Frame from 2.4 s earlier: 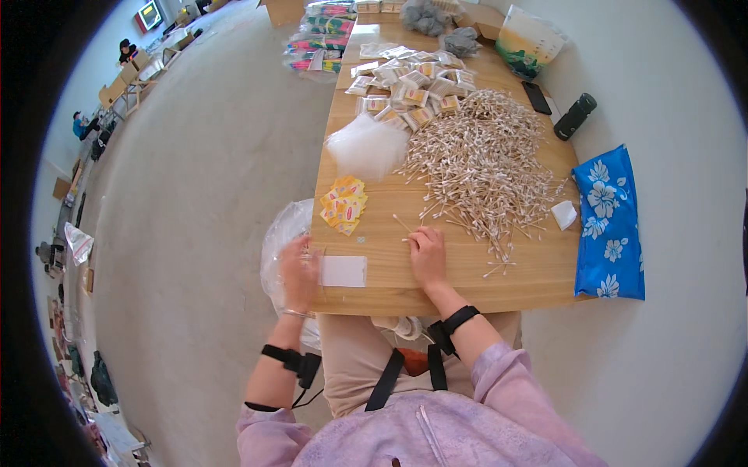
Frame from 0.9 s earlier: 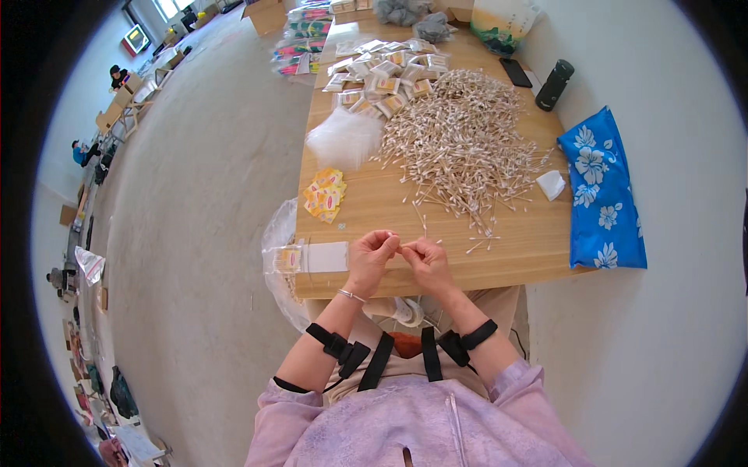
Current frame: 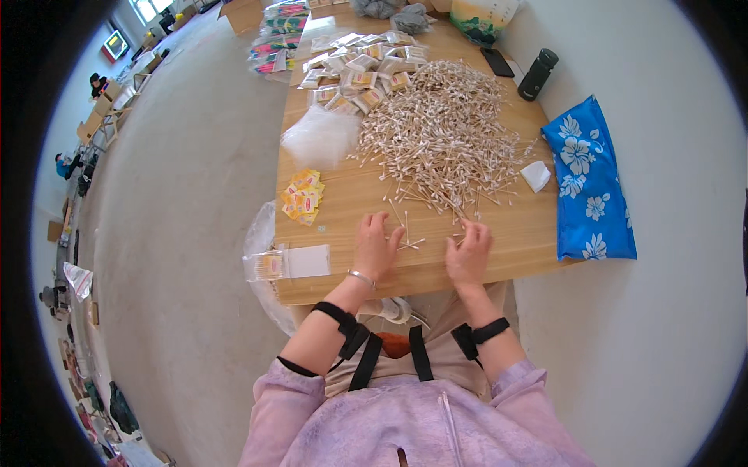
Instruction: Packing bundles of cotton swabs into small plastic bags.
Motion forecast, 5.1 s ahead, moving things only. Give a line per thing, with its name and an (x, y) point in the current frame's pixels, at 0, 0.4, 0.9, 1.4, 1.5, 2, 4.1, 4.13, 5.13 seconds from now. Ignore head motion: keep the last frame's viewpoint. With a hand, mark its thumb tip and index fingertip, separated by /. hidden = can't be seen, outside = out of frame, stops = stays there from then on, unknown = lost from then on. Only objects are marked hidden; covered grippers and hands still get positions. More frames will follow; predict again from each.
bundle of cotton swabs: (410, 244) (410, 244) (404, 238) (381, 246) (379, 247) (385, 250) (391, 240) (392, 240) (373, 245)
left hand: (402, 232)/(389, 216) (398, 230)/(393, 224) (394, 252)/(394, 243) (371, 233)/(366, 224) (367, 224)/(361, 215) (379, 222)/(377, 219) (381, 248)/(377, 232) (381, 248)/(378, 233) (362, 248)/(354, 224)
right hand: (450, 240)/(465, 223) (456, 240)/(465, 227) (418, 224)/(419, 219) (390, 242)/(389, 239) (389, 245)/(388, 243) (396, 236)/(390, 227) (412, 236)/(408, 219) (412, 239)/(408, 221) (387, 244)/(389, 222)

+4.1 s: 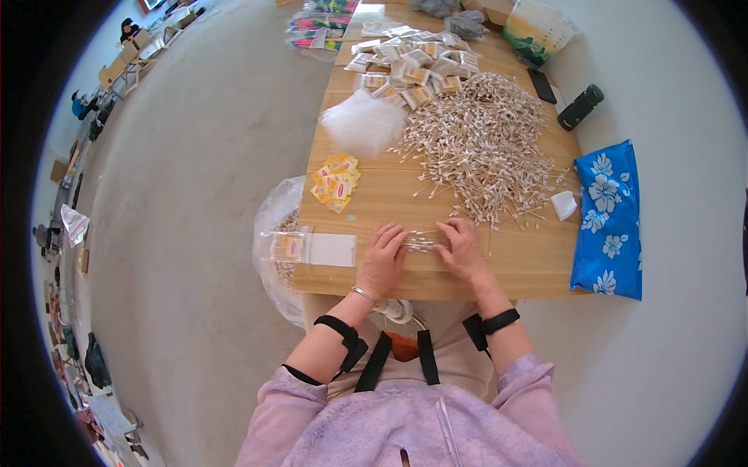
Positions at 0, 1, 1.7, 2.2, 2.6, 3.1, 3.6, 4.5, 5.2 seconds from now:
bundle of cotton swabs: (420, 242) (400, 244) (399, 244) (404, 244) (401, 244) (396, 243) stops
left hand: (407, 248)/(407, 233) (388, 245)/(385, 219) (384, 242)/(382, 218) (410, 256)/(395, 217) (385, 224)/(380, 207) (368, 219)/(378, 206) unknown
right hand: (439, 245)/(438, 226) (413, 245)/(419, 223) (403, 261)/(413, 227) (418, 232)/(426, 211) (415, 229)/(423, 207) (385, 272)/(407, 227) (430, 229)/(434, 211) (383, 277)/(409, 230) (390, 271)/(409, 229)

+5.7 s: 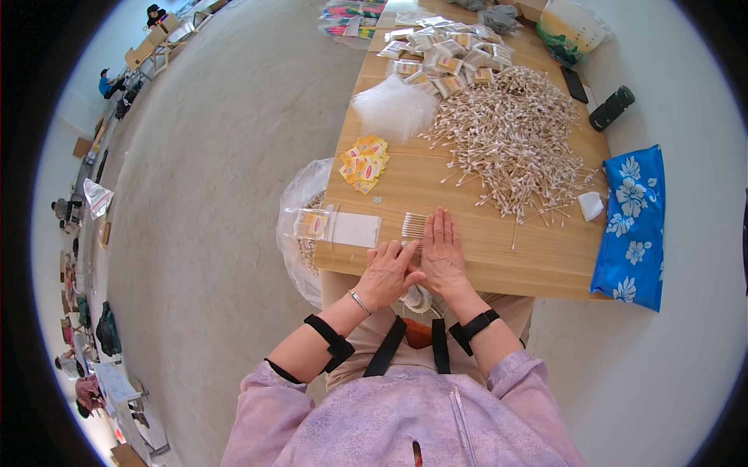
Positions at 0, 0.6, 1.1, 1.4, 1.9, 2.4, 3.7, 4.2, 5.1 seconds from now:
bundle of cotton swabs: (416, 228) (417, 232) (418, 232) (419, 234) (420, 236) (419, 236) (406, 241) (363, 231) (359, 230)
left hand: (423, 277)/(416, 238) (425, 268)/(415, 232) (425, 259)/(415, 227) (425, 257)/(416, 224) (414, 253)/(415, 220) (415, 252)/(414, 225) (386, 219)/(397, 207) (341, 209)/(353, 199) (340, 212)/(352, 203)
right hand: (408, 261)/(433, 215) (412, 261)/(433, 215) (415, 259)/(434, 215) (416, 256)/(434, 215) (412, 255)/(433, 215) (409, 257)/(432, 217) (395, 263)/(420, 228) (355, 252)/(375, 215) (353, 257)/(370, 219)

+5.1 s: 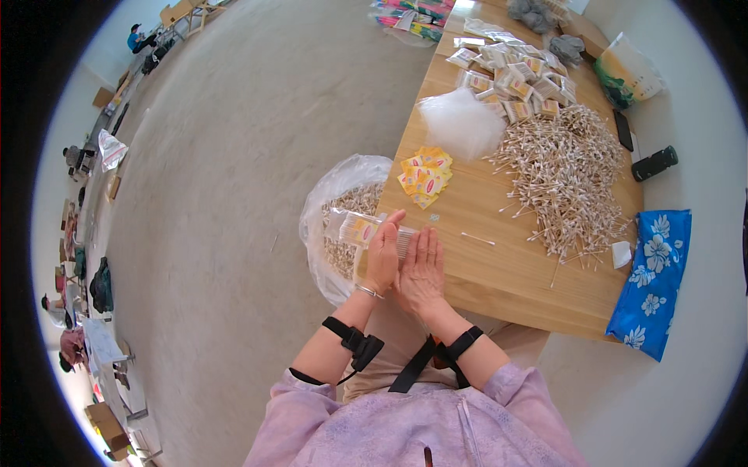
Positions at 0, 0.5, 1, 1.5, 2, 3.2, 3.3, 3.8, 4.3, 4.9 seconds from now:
small clear plastic bag with yellow label: (355, 228) (367, 231) (374, 233) (366, 231) stops
bundle of cotton swabs: (407, 243) (398, 241) (386, 238) (373, 234) (364, 231) hidden hidden hidden hidden hidden
single wooden cotton swab: (478, 239) (478, 239) (478, 239) (478, 239) (478, 239) (484, 261) (497, 271) stops
left hand: (393, 223)/(403, 213) (363, 223)/(356, 199) (358, 211)/(371, 215) (348, 210)/(364, 210) (335, 213)/(361, 203) (469, 257)/(469, 254) (479, 264)/(480, 261) (481, 267)/(481, 264) (485, 266)/(486, 263) (463, 231)/(458, 212)
right hand: (393, 268)/(418, 233) (386, 265)/(416, 230) (374, 263)/(405, 227) (368, 252)/(400, 221) (377, 227)/(396, 201) (509, 254)/(518, 243) (544, 249)/(557, 241) (491, 244)/(493, 233) (502, 240)/(504, 226) (517, 243)/(523, 235)

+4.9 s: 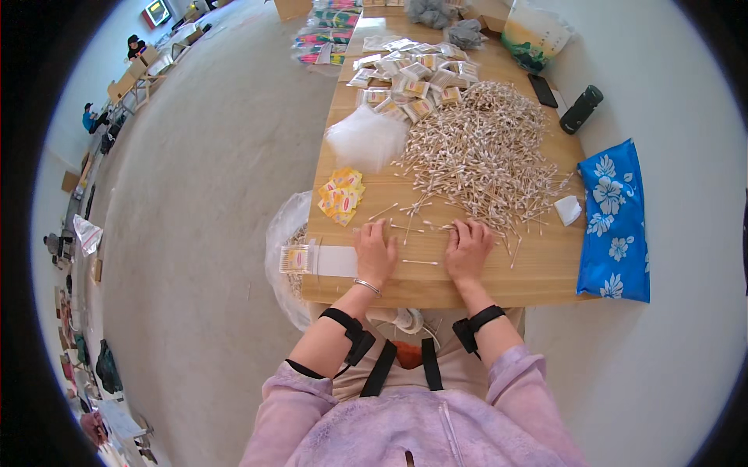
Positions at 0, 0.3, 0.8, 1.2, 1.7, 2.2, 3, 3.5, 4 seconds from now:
bundle of cotton swabs: hidden hidden (427, 248) (420, 253) (423, 253) (421, 249) (417, 250) (409, 249) (401, 251)
left hand: (393, 235)/(384, 220) (384, 233)/(386, 228) (416, 254)/(414, 248) (418, 262)/(413, 243) (412, 251)/(412, 243) (420, 261)/(417, 246) (414, 257)/(413, 239) (404, 254)/(395, 224) (394, 251)/(393, 224)
right hand: (451, 232)/(455, 222) (460, 229)/(463, 227) (458, 229)/(462, 227) (434, 245)/(431, 235) (448, 245)/(440, 234) (453, 235)/(455, 231) (434, 237)/(435, 234) (440, 230)/(437, 223) (422, 237)/(420, 233)

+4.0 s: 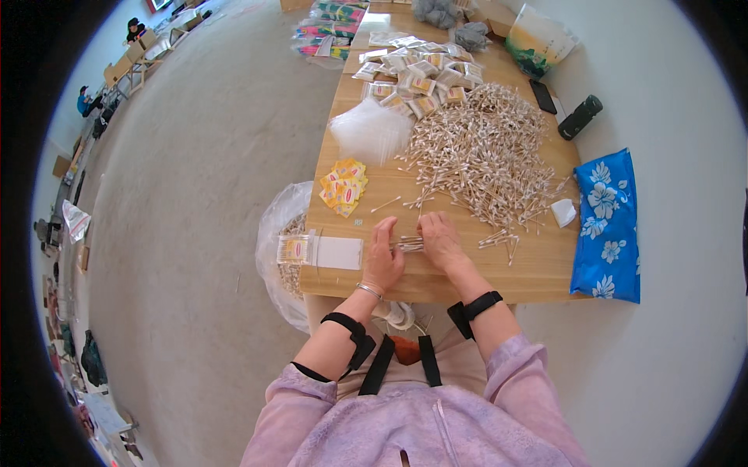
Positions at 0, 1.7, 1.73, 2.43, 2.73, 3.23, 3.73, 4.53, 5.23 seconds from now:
single wooden cotton swab: hidden (418, 227) (417, 227) (424, 239) (449, 229) (422, 250) (422, 274) (421, 277) hidden
left hand: (393, 245)/(394, 218) (407, 234)/(405, 230) (406, 232)/(403, 228) (420, 233)/(424, 242) (424, 275)/(423, 272) (412, 247)/(414, 245) (418, 267)/(417, 268) (412, 289)/(403, 290) (400, 263)/(394, 241)
right hand: (421, 233)/(419, 228) (431, 229)/(429, 222) (431, 229)/(429, 221) (423, 248)/(418, 250) (449, 227)/(448, 225) (430, 252)/(428, 256) (422, 281)/(418, 283) (424, 275)/(423, 281) (412, 253)/(411, 250)

